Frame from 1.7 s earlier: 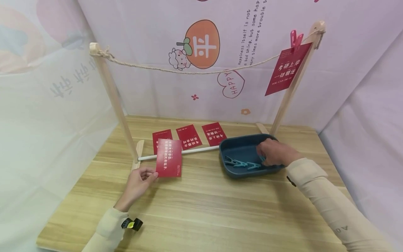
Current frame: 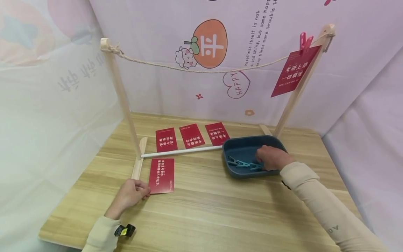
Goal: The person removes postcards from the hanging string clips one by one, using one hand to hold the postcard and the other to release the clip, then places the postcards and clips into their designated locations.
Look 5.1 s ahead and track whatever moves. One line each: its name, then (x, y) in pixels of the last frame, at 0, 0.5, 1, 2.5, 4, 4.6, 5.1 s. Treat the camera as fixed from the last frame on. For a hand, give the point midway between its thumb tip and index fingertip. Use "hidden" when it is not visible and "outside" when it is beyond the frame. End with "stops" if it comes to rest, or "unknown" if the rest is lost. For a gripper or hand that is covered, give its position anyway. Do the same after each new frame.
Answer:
left hand: (154, 191) (150, 191) (155, 187) (194, 150) (224, 127) (240, 119) (250, 111)
right hand: (266, 166) (266, 166) (264, 158) (264, 142) (280, 122) (288, 113) (298, 100)

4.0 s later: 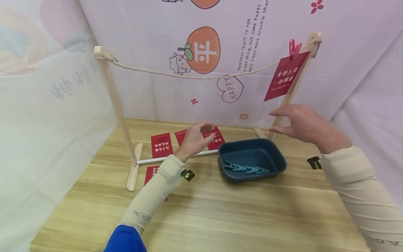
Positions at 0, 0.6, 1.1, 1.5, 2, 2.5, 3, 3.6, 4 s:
left hand: (219, 131) (235, 123) (243, 115) (250, 110) (258, 105) (267, 102) (270, 99) stops
right hand: (273, 125) (280, 116) (289, 103) (293, 91) (304, 68) (310, 48) (299, 47) (299, 48) (300, 51)

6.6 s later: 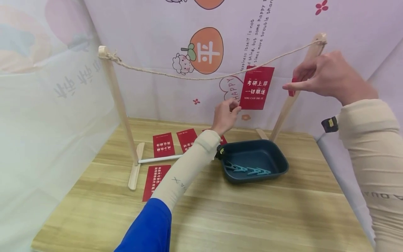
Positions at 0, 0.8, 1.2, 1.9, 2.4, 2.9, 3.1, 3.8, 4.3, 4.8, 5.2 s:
red 'You can do it' postcard: (256, 88) (247, 94) (241, 98) (232, 105) (223, 113) (217, 121) (214, 128) (205, 141) (202, 152) (196, 160) (194, 170)
pink clothes clip: (293, 87) (284, 102) (284, 106) (274, 118) (269, 125) (264, 129) (262, 130) (258, 134) (255, 139) (253, 141) (251, 146)
left hand: (245, 107) (237, 112) (231, 115) (222, 119) (215, 126) (207, 135) (204, 141) (194, 153) (189, 164) (182, 171) (179, 179)
right hand: (294, 87) (285, 102) (283, 107) (273, 121) (267, 130) (265, 135) (263, 137) (258, 142) (256, 145) (255, 149) (254, 153)

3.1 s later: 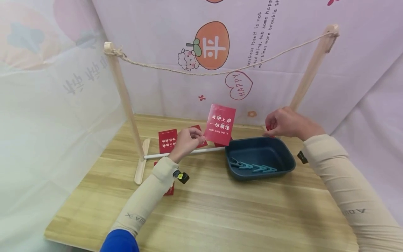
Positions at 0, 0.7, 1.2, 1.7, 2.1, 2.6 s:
red 'You can do it' postcard: (220, 125) (210, 138) (207, 149) (201, 157) (199, 167) (195, 173)
pink clothes clip: (269, 127) (264, 131) (262, 136) (259, 139) (257, 143) (256, 149)
left hand: (209, 138) (199, 150) (194, 160) (187, 168) (184, 176) (183, 180)
right hand: (270, 135) (264, 139) (262, 142) (261, 146) (260, 151) (260, 157)

